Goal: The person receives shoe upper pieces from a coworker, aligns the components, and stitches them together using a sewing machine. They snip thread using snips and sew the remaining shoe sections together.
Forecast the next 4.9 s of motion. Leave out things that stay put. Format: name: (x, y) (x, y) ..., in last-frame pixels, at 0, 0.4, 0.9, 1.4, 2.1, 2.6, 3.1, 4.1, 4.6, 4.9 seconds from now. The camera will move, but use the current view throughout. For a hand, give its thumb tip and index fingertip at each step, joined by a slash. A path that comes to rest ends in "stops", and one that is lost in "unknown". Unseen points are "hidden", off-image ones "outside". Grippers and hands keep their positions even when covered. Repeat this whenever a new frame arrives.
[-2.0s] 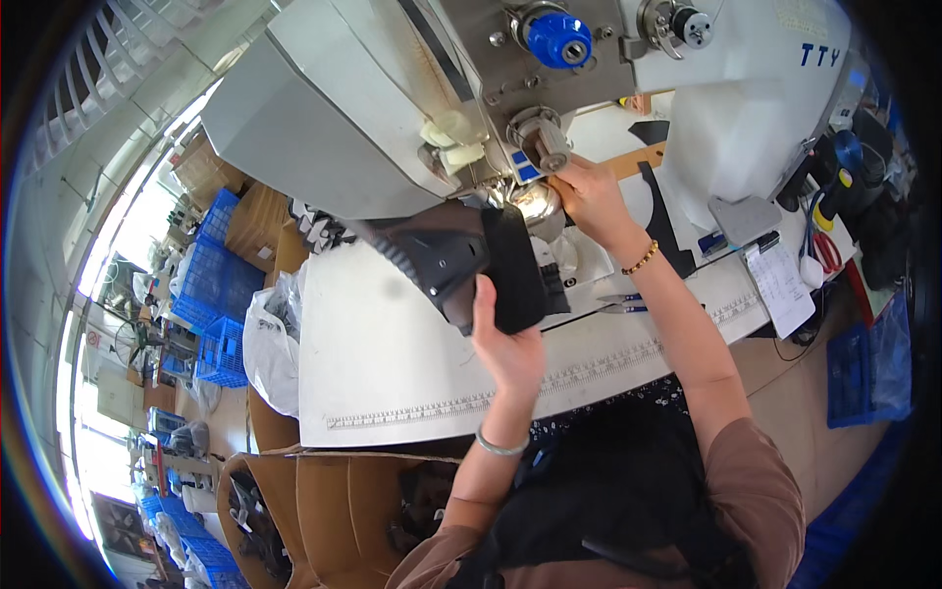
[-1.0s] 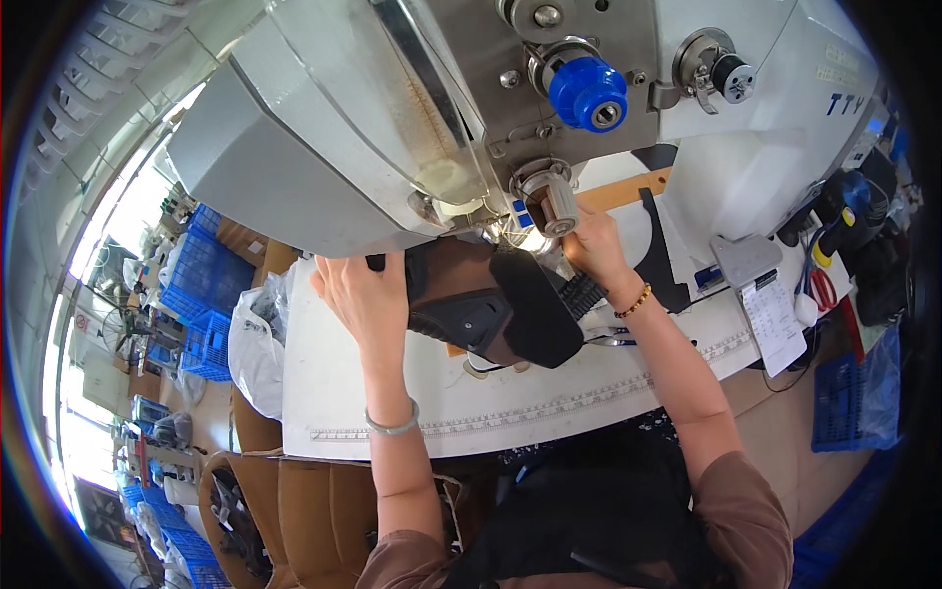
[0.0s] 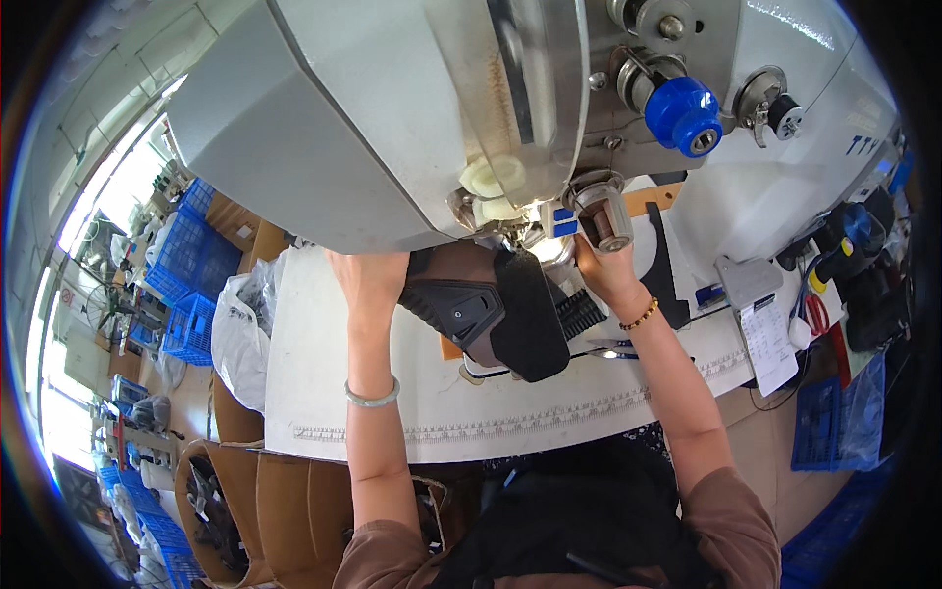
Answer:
black and brown boot upper: (468, 302) (446, 282) (460, 291) (447, 294) (442, 301) (444, 293) (458, 287) (453, 282) (457, 274) (448, 293)
left hand: (394, 225)/(384, 209) (515, 366)/(505, 307) (460, 323)/(462, 292) (507, 345)/(523, 309) (502, 348)/(530, 299) (510, 339)/(531, 296) (472, 322)/(477, 289) (489, 329)/(500, 291) (486, 316)/(497, 279) (499, 340)/(510, 281)
right hand: (570, 226)/(560, 212) (601, 235)/(592, 214) (529, 283)/(528, 296) (531, 295)/(523, 296) (597, 220)/(593, 216) (564, 223)/(549, 218) (575, 248)/(572, 233) (512, 312)/(515, 333) (514, 294)/(515, 314) (538, 306)/(529, 311)

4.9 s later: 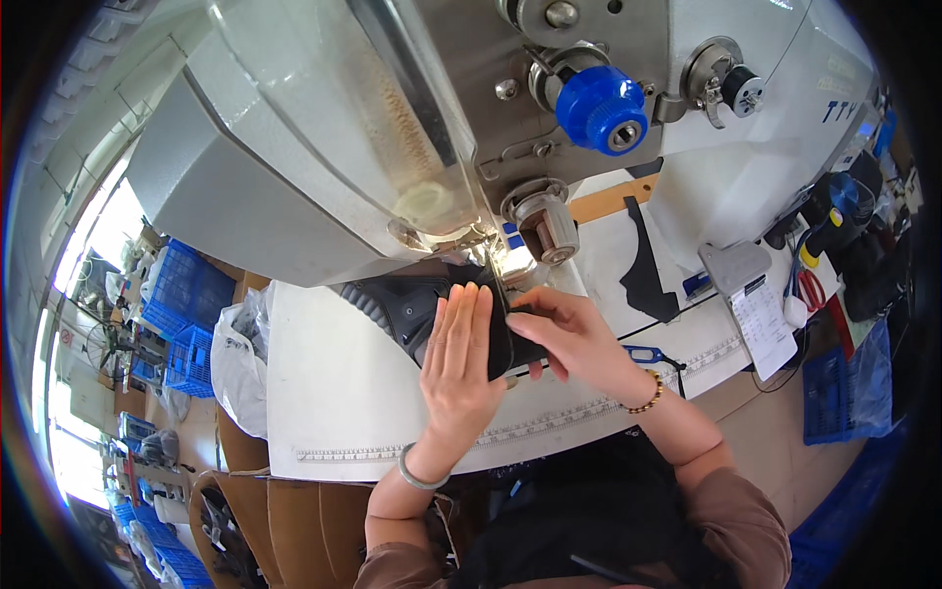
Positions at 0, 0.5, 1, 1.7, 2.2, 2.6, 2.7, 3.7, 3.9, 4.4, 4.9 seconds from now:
black and brown boot upper: (424, 309) (432, 304) (424, 307) (419, 294) (420, 291) (408, 288) (410, 288) (385, 254) (384, 242) (393, 237) (392, 230)
left hand: (481, 351)/(484, 292) (504, 372)/(497, 348) (493, 356)/(500, 349) (481, 336)/(494, 323) (472, 321)/(486, 306) (492, 325)/(492, 307) (498, 326)/(498, 308) (531, 319)/(510, 304) (529, 310)/(513, 298) (520, 312)/(515, 297) (527, 303)/(516, 297)
right hand: (514, 315)/(507, 320) (522, 325)/(510, 328) (510, 318)/(520, 334) (507, 299)/(507, 310) (506, 287)/(525, 316) (509, 282)/(509, 310) (514, 279)/(511, 302) (542, 249)/(547, 281) (560, 237)/(554, 266) (569, 237)/(545, 224) (575, 232)/(556, 214)

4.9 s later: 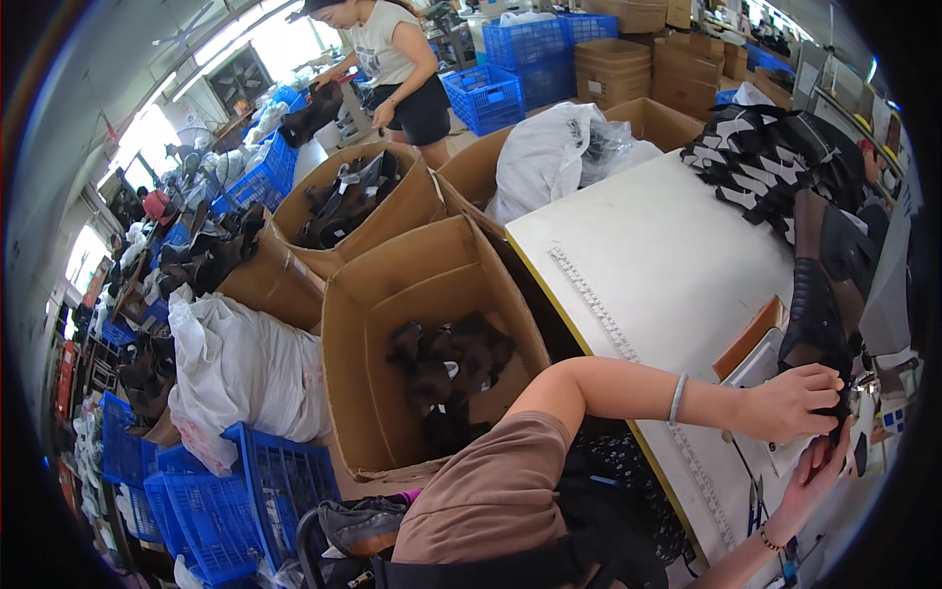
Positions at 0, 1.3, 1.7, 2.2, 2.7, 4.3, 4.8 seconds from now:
right hand: (842, 437)/(847, 414) (822, 441)/(850, 424) (816, 445)/(849, 428) (817, 445)/(847, 428) (813, 444)/(839, 431) (822, 476)/(852, 466) (831, 476)/(834, 461)

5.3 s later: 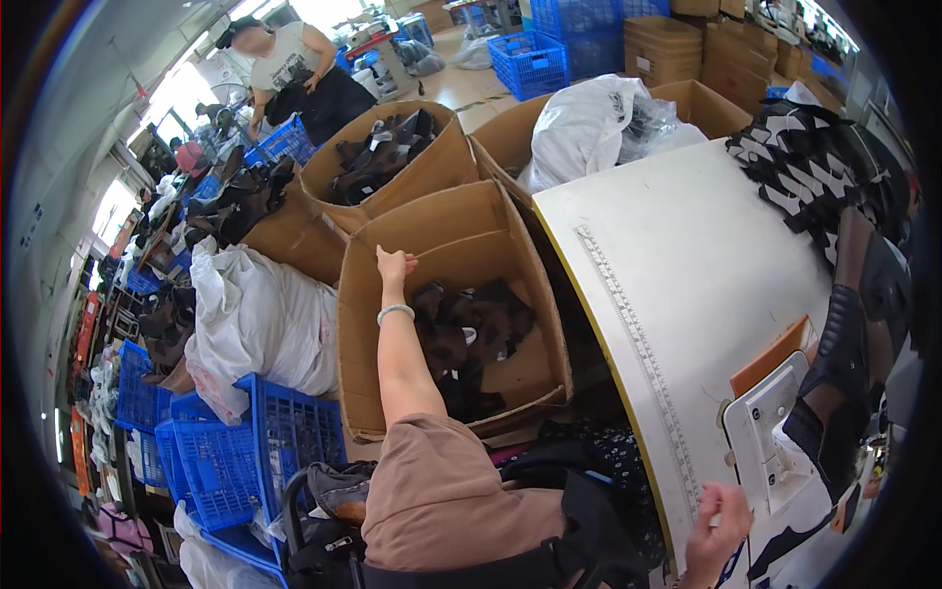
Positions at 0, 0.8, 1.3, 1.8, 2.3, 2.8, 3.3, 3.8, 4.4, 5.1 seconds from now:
black and brown boot upper with buckle straps: hidden (339, 98) (339, 98) (363, 98) (379, 105) (670, 189) (718, 214) (716, 221) (680, 203) (696, 194)
left hand: (401, 255)/(376, 244) (369, 189)/(383, 193) (406, 139)/(410, 149) (364, 133)/(385, 139) (354, 150)/(351, 143) (644, 290)/(672, 240) (680, 314)/(679, 279) (658, 317)/(669, 267) (624, 317)/(629, 273) (670, 306)/(663, 268)
right hand: (715, 495)/(712, 496) (655, 448)/(663, 431) (656, 438)/(659, 428) (659, 437)/(660, 429) (659, 436)/(660, 428) (650, 438)/(652, 426) (649, 437)/(651, 427) stops

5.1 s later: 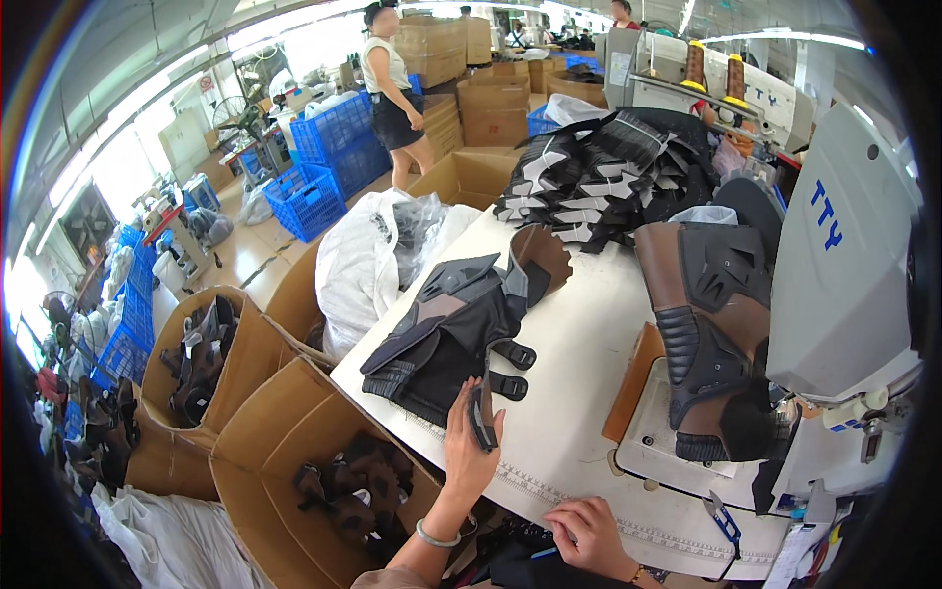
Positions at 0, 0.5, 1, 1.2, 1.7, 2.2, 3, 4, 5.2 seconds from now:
black and brown boot upper with buckle straps: (464, 324) (462, 326) (446, 337) (443, 346) (462, 338) (461, 333) (455, 325) (452, 330) (460, 327)
left hand: (502, 415)/(476, 388) (501, 412)/(475, 386) (507, 412)/(475, 389) (513, 416)/(475, 393) (496, 441)/(477, 409) (473, 434)/(462, 416) (456, 429)/(438, 413) (458, 449)/(438, 430) (456, 421)/(440, 422)

